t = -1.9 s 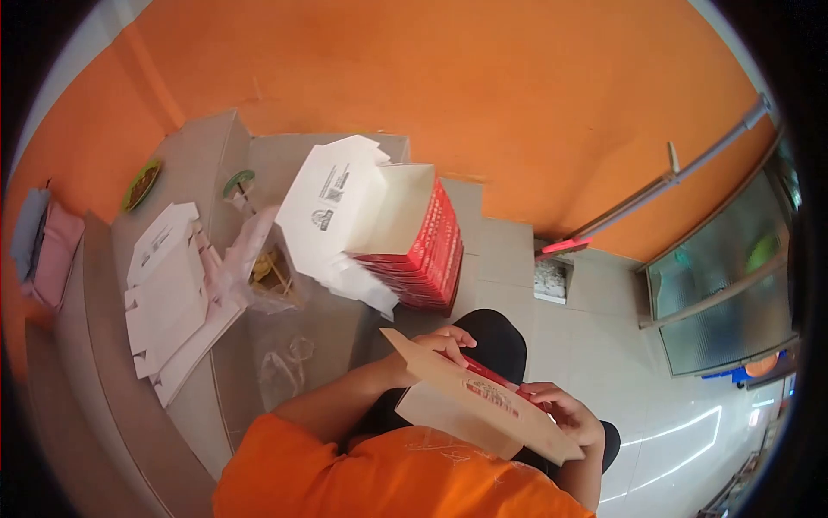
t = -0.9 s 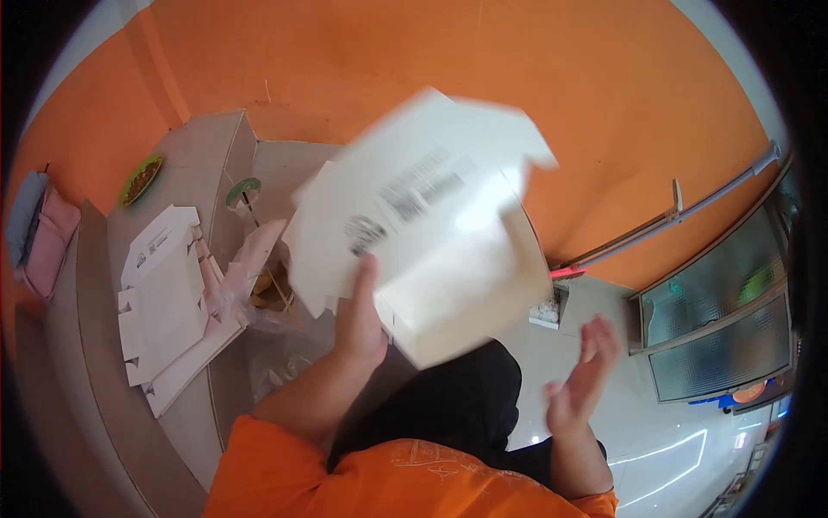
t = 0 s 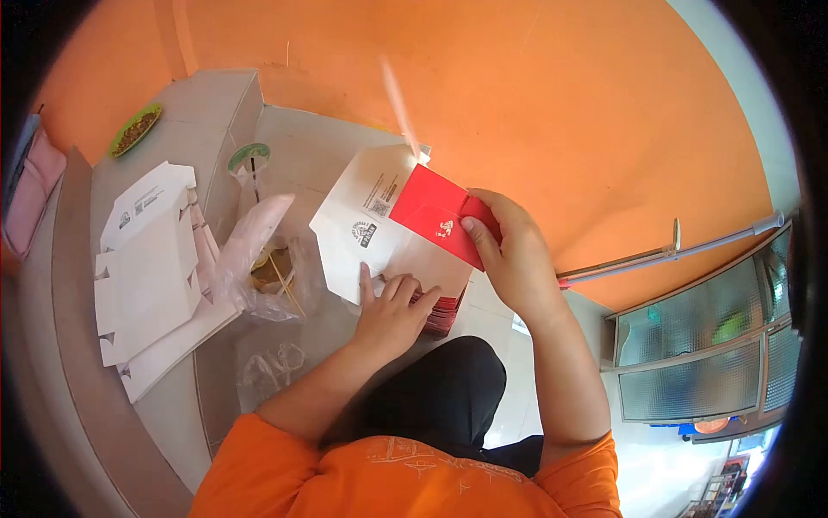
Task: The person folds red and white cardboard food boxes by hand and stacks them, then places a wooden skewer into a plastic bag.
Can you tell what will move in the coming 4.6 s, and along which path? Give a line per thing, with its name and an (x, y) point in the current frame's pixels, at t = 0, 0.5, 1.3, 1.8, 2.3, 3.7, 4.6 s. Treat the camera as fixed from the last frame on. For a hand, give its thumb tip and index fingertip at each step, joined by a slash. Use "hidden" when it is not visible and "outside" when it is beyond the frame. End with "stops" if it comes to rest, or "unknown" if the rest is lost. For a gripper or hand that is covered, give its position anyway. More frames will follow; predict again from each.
red and white cardboard food box: (437, 211) (440, 232) (428, 226) (432, 227) (436, 227) (426, 235) (418, 232)
left hand: (422, 310)/(434, 290) (434, 319)/(449, 300) (433, 332)/(444, 310) (433, 330)/(447, 313) (414, 323)/(427, 301) (415, 334)/(427, 301) (438, 321)/(464, 294)
right hand: (469, 225)/(473, 201) (468, 281)/(468, 252) (450, 296)/(444, 270) (455, 310)/(449, 278) (445, 302)/(434, 276) (464, 241)/(469, 208) (469, 230)/(475, 196)

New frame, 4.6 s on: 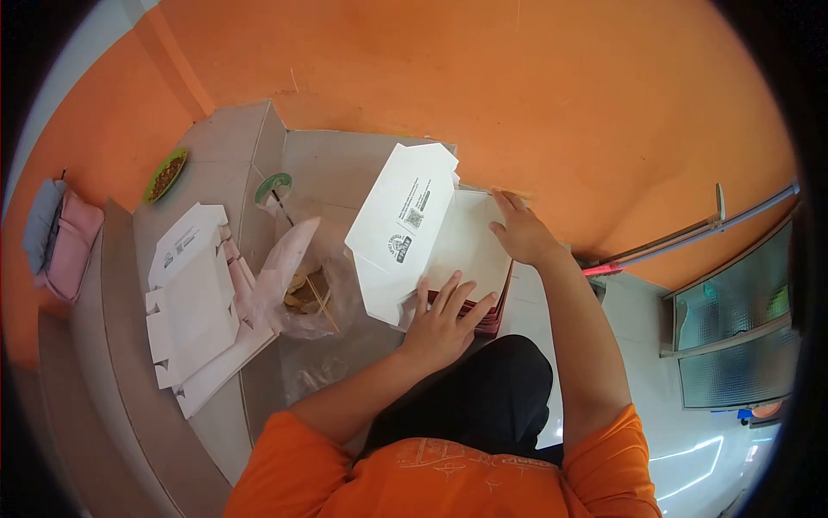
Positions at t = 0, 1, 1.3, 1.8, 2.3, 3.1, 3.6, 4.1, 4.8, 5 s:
red and white cardboard food box: (442, 240) (415, 237) stops
wooden skewer: (322, 303) (314, 295) (300, 277) hidden hidden hidden (328, 287) (499, 375) (339, 305) (327, 301)
yellow piece of food: hidden hidden hidden hidden hidden (292, 293) (277, 286) (349, 441) hidden hidden
left hand: (469, 329)/(490, 300) (287, 334)/(290, 329) (291, 335)/(291, 330) (285, 336)/(293, 311) (285, 336)/(294, 308) (285, 336)/(294, 309) (281, 335)/(278, 322) (280, 338)/(273, 329) (279, 345)/(267, 340) (291, 353)/(275, 353)
right hand: (495, 230)/(497, 193) (337, 335)/(327, 324) (309, 281)/(307, 269) (304, 282)/(299, 276) (307, 285)/(300, 278) (310, 287)/(305, 283) (345, 275)/(340, 266) (557, 252)/(545, 250) (361, 319)/(348, 309) (333, 342)/(308, 327)

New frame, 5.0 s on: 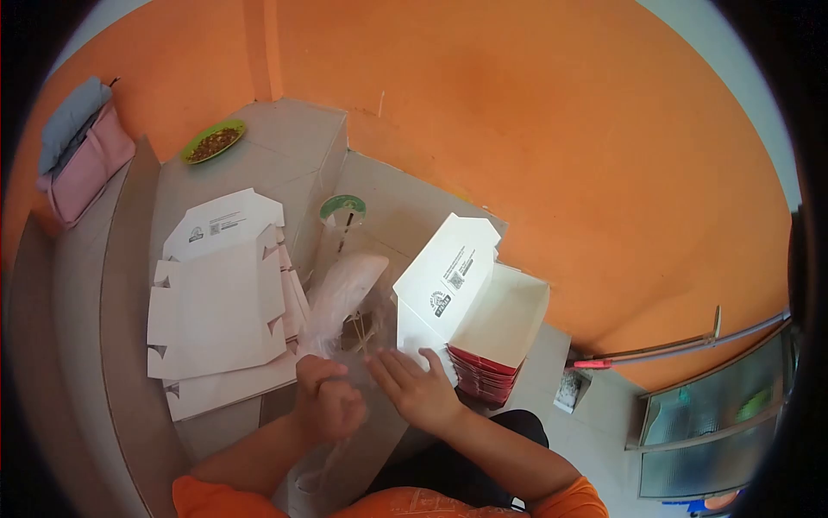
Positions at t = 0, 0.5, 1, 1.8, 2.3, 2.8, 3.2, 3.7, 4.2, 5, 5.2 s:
red and white cardboard food box: (217, 293) (217, 293) (217, 293) (217, 293) (217, 293) (206, 290) (207, 289) (193, 283) (80, 196) (634, 502) (617, 513)
left hand: (350, 394)/(343, 393) (298, 356)/(278, 325) (281, 365)/(276, 329) (278, 368)/(273, 333) (273, 362)/(272, 330) (279, 364)/(276, 326) (273, 359)/(270, 328) (211, 312)/(212, 299) (42, 333)/(27, 296) outside (626, 501)/(619, 493)
right hand: (398, 392)/(379, 373) (582, 443)/(583, 435) (578, 485)/(579, 483) (576, 488)/(577, 486) (575, 487)/(577, 486) (576, 488)/(577, 486) (575, 486)/(577, 485) (576, 488)/(578, 486) (583, 479)/(586, 473) outside outside

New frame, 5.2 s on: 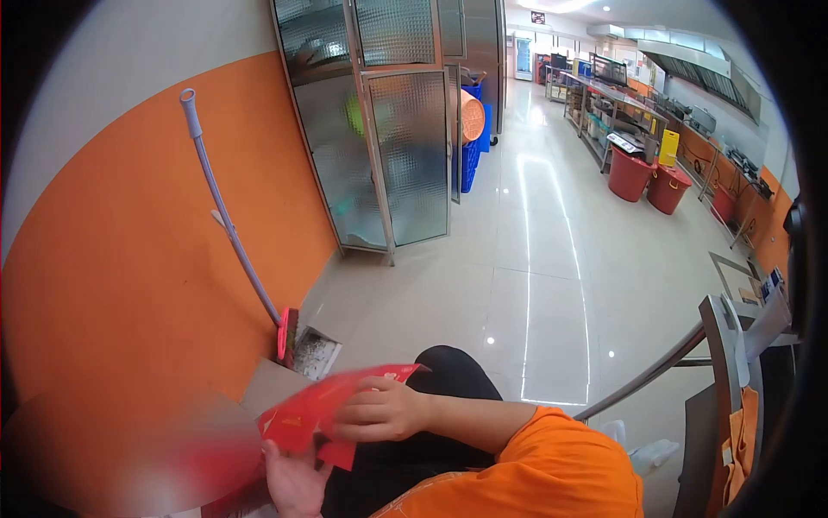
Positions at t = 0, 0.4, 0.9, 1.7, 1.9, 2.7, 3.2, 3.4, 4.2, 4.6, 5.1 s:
red and white cardboard food box: (323, 405) (251, 424) (223, 419) (217, 423) (210, 421) (275, 428) (272, 449) (267, 447) (263, 450) (257, 458) (293, 482)
left hand: (263, 442)/(282, 424) (280, 442)/(251, 418) (268, 431)/(260, 410) (271, 433)/(266, 412) (270, 433)/(267, 413) (310, 484)/(302, 469) (311, 480)/(306, 467) (313, 475)/(305, 461) (310, 481)/(306, 478) (340, 475)/(321, 452) outside
right hand: (360, 427)/(339, 427) (349, 424)/(327, 415) (325, 423)/(302, 414) (318, 431)/(294, 421) (317, 432)/(293, 420) (329, 430)/(308, 397) (323, 453)/(312, 443) (323, 454)/(312, 449) (325, 449)/(308, 443) (334, 465)/(321, 445) (306, 440)/(307, 436)

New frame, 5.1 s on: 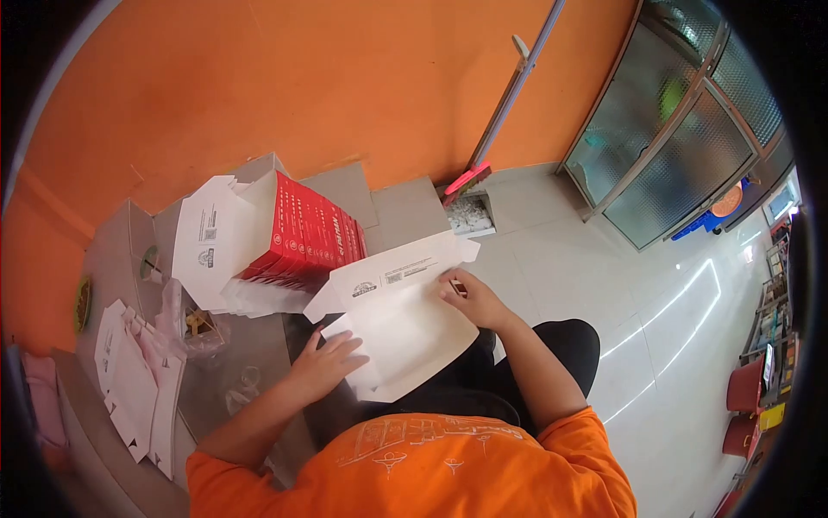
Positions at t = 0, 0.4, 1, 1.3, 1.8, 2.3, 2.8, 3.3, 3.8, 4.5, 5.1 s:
red and white cardboard food box: (399, 321) (395, 292) (382, 293) (385, 290) (376, 289) (407, 265) (408, 256) (449, 231) (414, 227) (380, 323) (227, 193)
left hand: (343, 375)/(361, 359) (378, 365)/(382, 357) (385, 341)/(385, 340) (391, 333)/(393, 328) (403, 343)/(407, 339) (380, 329)/(378, 313) (374, 291)/(361, 257) (408, 281)/(399, 260) (360, 283)/(336, 260) (330, 321)/(339, 301) (223, 272)/(226, 240)
right hand: (444, 293)/(446, 289) (433, 369)/(426, 343) (434, 349)/(431, 342) (438, 332)/(438, 323) (433, 344)/(428, 337) (446, 315)/(424, 289) (457, 320)/(433, 297) (464, 327)/(440, 312) (437, 365)/(416, 365) (440, 284)/(438, 265) (294, 264)/(282, 246)

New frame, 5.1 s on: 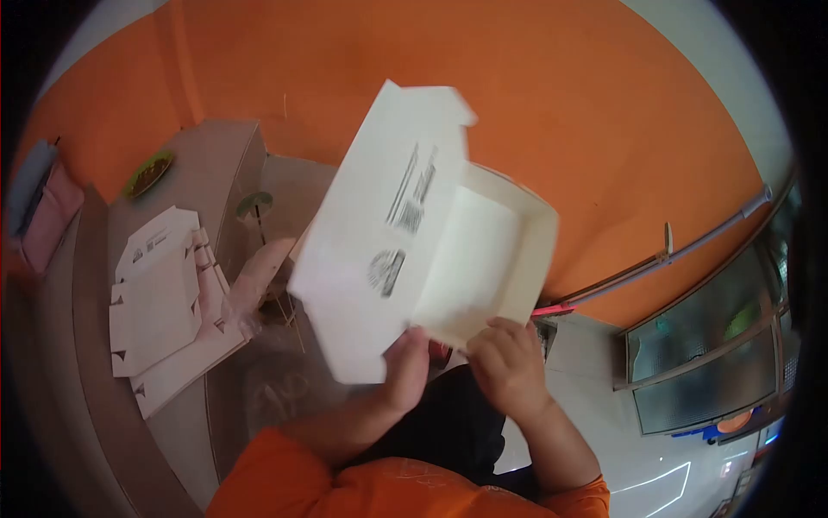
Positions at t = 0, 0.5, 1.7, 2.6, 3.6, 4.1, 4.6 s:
red and white cardboard food box: (446, 253) (401, 247) (415, 258) (421, 260) (430, 277) (409, 268) (412, 274)
left hand: (404, 329)/(408, 289) (404, 339)/(423, 319) (431, 355)/(446, 331) (415, 350)/(424, 328) (420, 374)/(423, 338) (429, 355)/(428, 315) (420, 354)/(440, 325)
right hand: (468, 358)/(476, 343) (434, 276)/(440, 256) (444, 319)/(453, 310) (435, 325)/(436, 306) (430, 337)/(414, 317) (455, 253)/(460, 223) (437, 251)/(444, 219)

